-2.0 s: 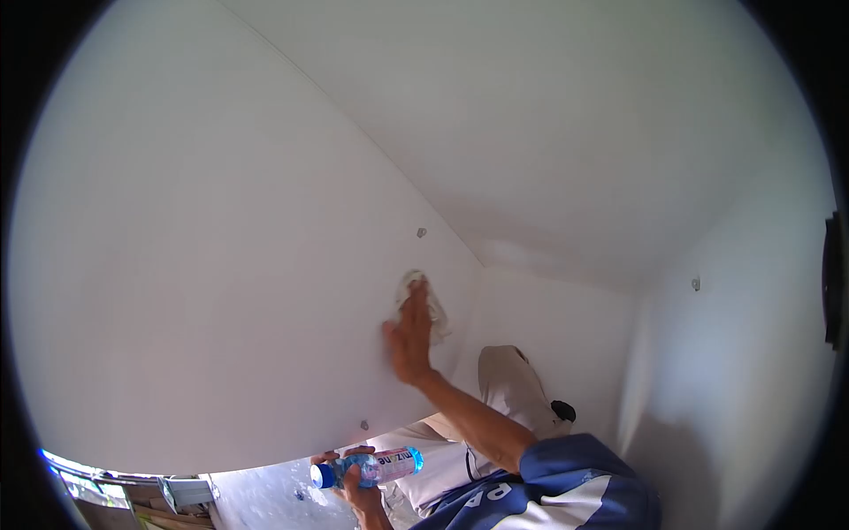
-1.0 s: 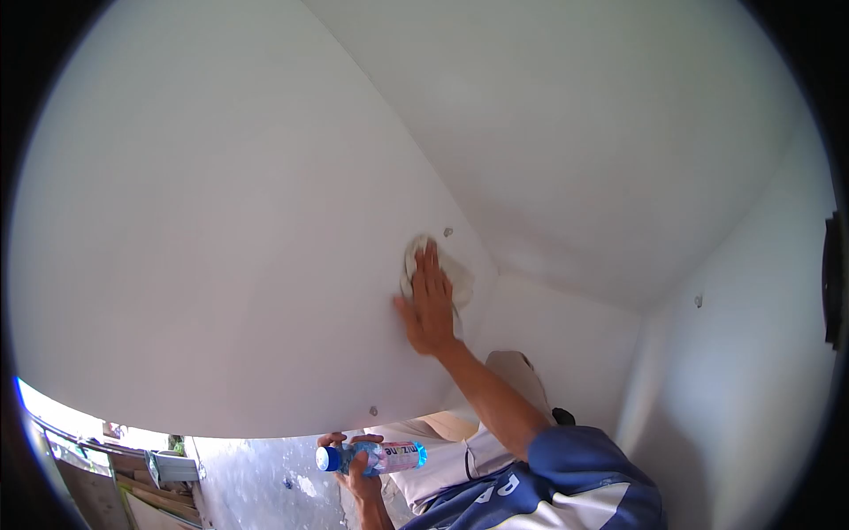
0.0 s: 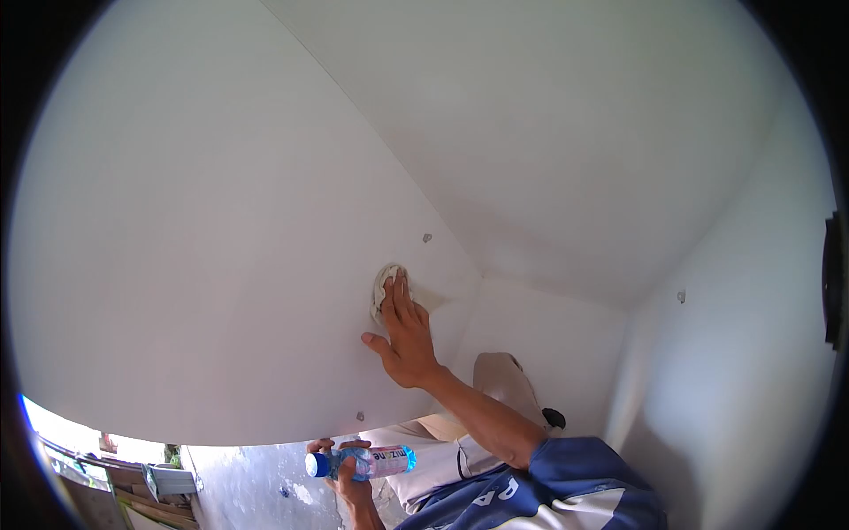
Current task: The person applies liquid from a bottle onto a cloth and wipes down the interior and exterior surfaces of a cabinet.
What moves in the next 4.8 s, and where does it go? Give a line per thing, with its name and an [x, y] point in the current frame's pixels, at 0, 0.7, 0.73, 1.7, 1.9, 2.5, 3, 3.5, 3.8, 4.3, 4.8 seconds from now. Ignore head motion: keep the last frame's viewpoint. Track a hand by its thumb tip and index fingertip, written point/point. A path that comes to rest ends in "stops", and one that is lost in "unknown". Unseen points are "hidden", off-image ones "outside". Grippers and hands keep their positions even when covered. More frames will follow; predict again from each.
off-white cloth: [393, 290] [394, 269] [398, 255] [418, 204] [484, 240] [417, 380] [400, 365] [405, 369] [407, 399] [391, 414] [386, 422]
plastic bottle with blue cap: [362, 462] [361, 465] [361, 464] [360, 459] [361, 457] [356, 465] [355, 462] [354, 462] [349, 461] [344, 459] [339, 456]
left hand: [351, 460]/[324, 438] [351, 459]/[323, 437] [351, 460]/[324, 439] [353, 457]/[324, 442] [356, 456]/[324, 441] [363, 464]/[335, 440] [368, 467]/[349, 433] [368, 466]/[347, 439] [361, 468]/[343, 438] [355, 467]/[338, 436] [348, 469]/[338, 440]
right hand: [372, 317]/[397, 270] [370, 310]/[398, 258] [371, 307]/[399, 255] [423, 208]/[423, 187] [482, 244]/[483, 231] [411, 403]/[422, 372] [392, 409]/[378, 393] [399, 404]/[384, 389] [395, 428]/[392, 400] [381, 440]/[383, 414] [379, 444]/[382, 419]

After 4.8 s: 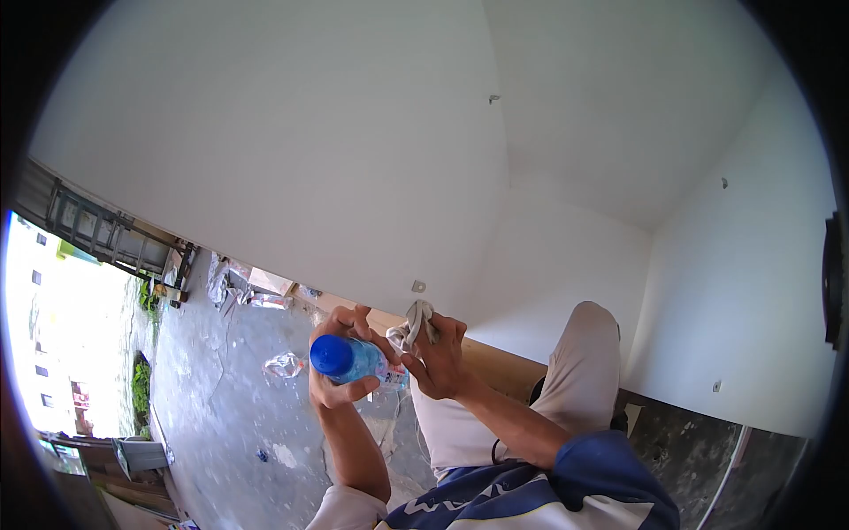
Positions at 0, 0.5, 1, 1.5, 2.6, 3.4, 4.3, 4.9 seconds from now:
off-white cloth: [414, 323] [391, 289] [430, 268] [451, 273] [491, 347] [525, 245] [638, 264] [601, 299]
plastic bottle with blue cap: [358, 360] [327, 367] [347, 380] [387, 369] [385, 366] [391, 363] [393, 369] [383, 369]
left hand: [373, 383]/[359, 334] [339, 387]/[321, 341] [358, 399]/[337, 352] [400, 385]/[368, 342] [394, 371]/[358, 340] [405, 370]/[362, 337] [395, 372]/[358, 339] [383, 372]/[351, 335]
right hand: [403, 357]/[408, 318] [370, 343]/[391, 280] [422, 312]/[435, 263] [442, 292]/[450, 265] [455, 360]/[447, 350] [493, 245]/[500, 226] [622, 253]/[632, 262] [607, 306]/[608, 302]

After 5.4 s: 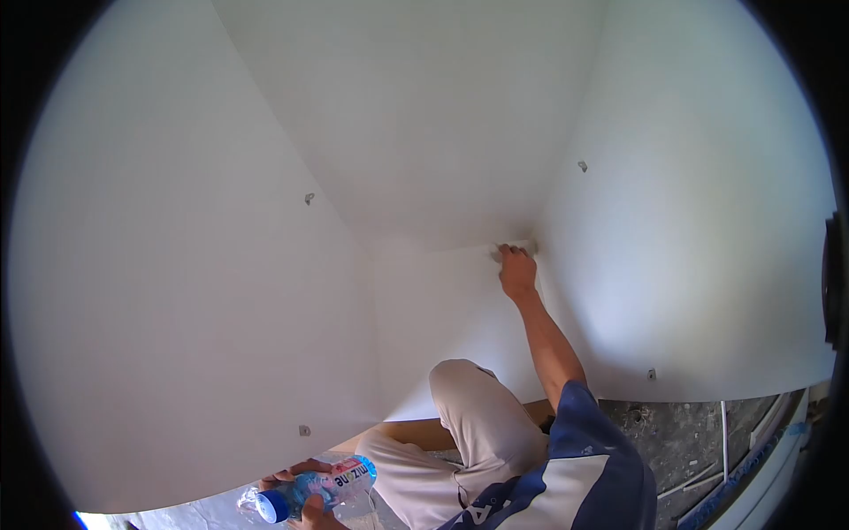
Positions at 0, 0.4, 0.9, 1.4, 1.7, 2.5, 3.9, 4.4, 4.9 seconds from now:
off-white cloth: [515, 249] [523, 297] [529, 367] [532, 403] [516, 169] [411, 245] [485, 198] [471, 180] [432, 337]
left hand: [313, 495]/[277, 470] [311, 495]/[273, 468] [310, 497]/[277, 468] [319, 502]/[285, 475] [319, 498]/[285, 471] [321, 496]/[291, 475] stops
right hand: [510, 260]/[502, 246] [502, 275]/[499, 274] [528, 330]/[516, 321] [522, 351]/[508, 345] [536, 194]/[539, 180] [433, 290]/[430, 285] [431, 245]/[434, 235] [463, 220]/[475, 203] [447, 347]/[440, 341]

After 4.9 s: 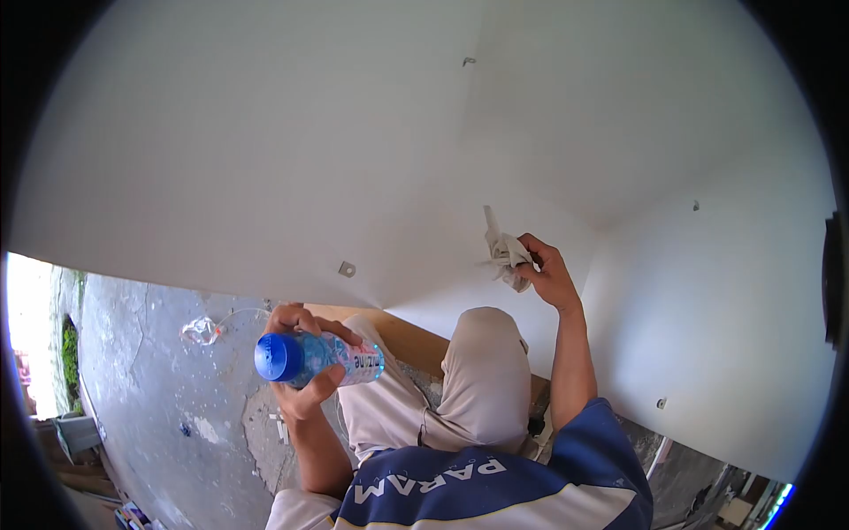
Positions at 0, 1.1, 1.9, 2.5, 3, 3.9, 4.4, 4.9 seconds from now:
off-white cloth: [505, 256] [500, 195] [582, 255] [592, 239] [560, 326] [563, 392] [585, 299] [564, 273]
plastic bottle with blue cap: [321, 359] [394, 343] [391, 363] [406, 350] [412, 349] [374, 370] [489, 268] [536, 251]
left hand: [337, 370]/[308, 323] [407, 355]/[373, 323] [404, 376]/[378, 343] [420, 366]/[397, 330] [421, 363]/[403, 324] [385, 381]/[370, 347] [512, 291]/[506, 261] [540, 272]/[537, 248]
right hand: [513, 273]/[509, 264] [488, 200]/[499, 186] [568, 242]/[587, 246] [573, 224]/[590, 232] [547, 319]/[564, 322] [571, 398]/[563, 391] [618, 298]/[597, 270] [580, 256]/[575, 244]

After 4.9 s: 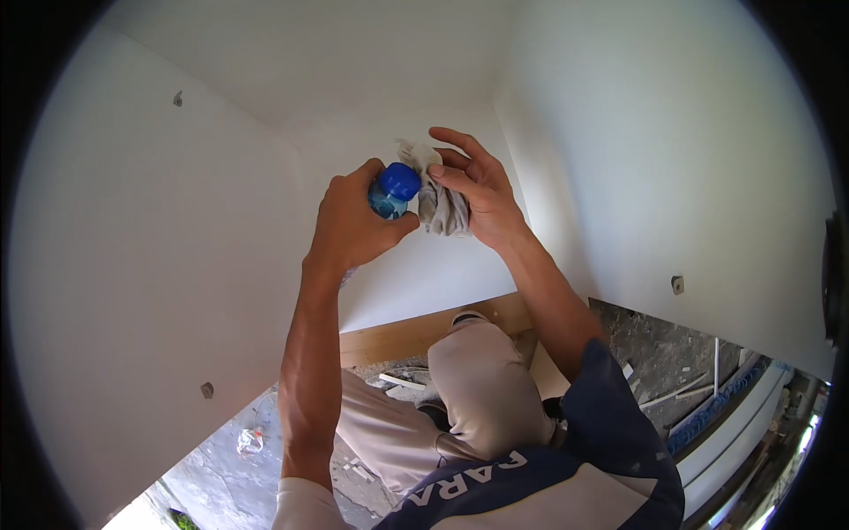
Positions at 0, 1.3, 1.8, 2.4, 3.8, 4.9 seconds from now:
off-white cloth: [439, 196] [461, 260] [447, 257] [472, 131] [341, 164] [473, 135]
plastic bottle with blue cap: [387, 199] [384, 261] [389, 258] [353, 367] [320, 426] [301, 415]
left hand: [407, 219]/[389, 193] [426, 267]/[409, 244] [420, 261]/[397, 242] [369, 361]/[340, 345] [320, 423]/[288, 416] [306, 421]/[268, 403]
right hand: [441, 161]/[429, 151] [470, 250]/[457, 221] [445, 240]/[442, 216] [463, 111]/[480, 100] [314, 169]/[324, 141] [449, 124]/[475, 104]

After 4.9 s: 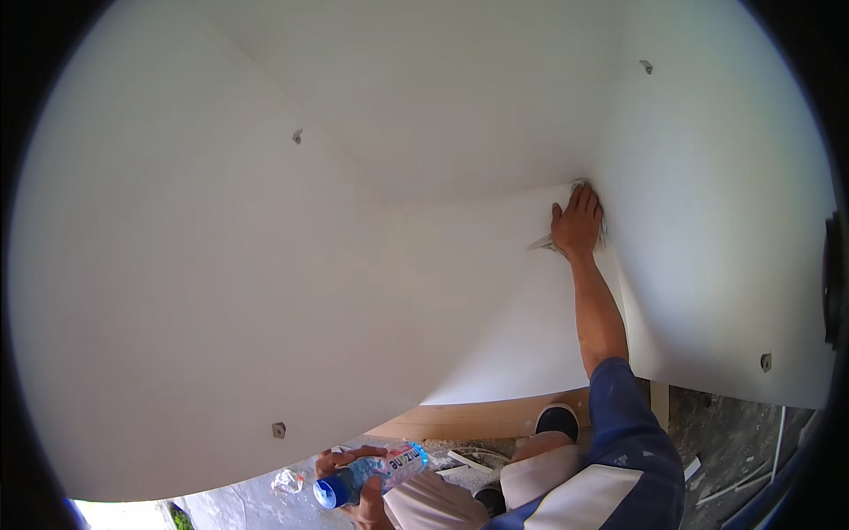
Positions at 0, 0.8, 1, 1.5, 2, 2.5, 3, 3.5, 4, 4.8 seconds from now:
off-white cloth: [573, 219] [454, 375] [449, 310] [482, 347] [470, 388] [470, 391] [490, 390] [501, 393] [488, 393] [458, 387]
plastic bottle with blue cap: [373, 473] [364, 478] [365, 480] [366, 477] [364, 478] [361, 482] stops
left hand: [377, 480]/[338, 453] [372, 481]/[347, 461] [375, 481]/[348, 463] [374, 483]/[345, 459] [373, 484]/[346, 460] [369, 483]/[348, 462] [376, 482]/[351, 463] stops
right hand: [551, 206]/[575, 186] [437, 393]/[420, 367] [430, 335]/[424, 305] [466, 361]/[467, 328] [460, 402]/[446, 376] [479, 412]/[453, 396] [490, 413]/[464, 398] [500, 414]/[477, 398] [484, 426]/[466, 398] [463, 424]/[439, 396]

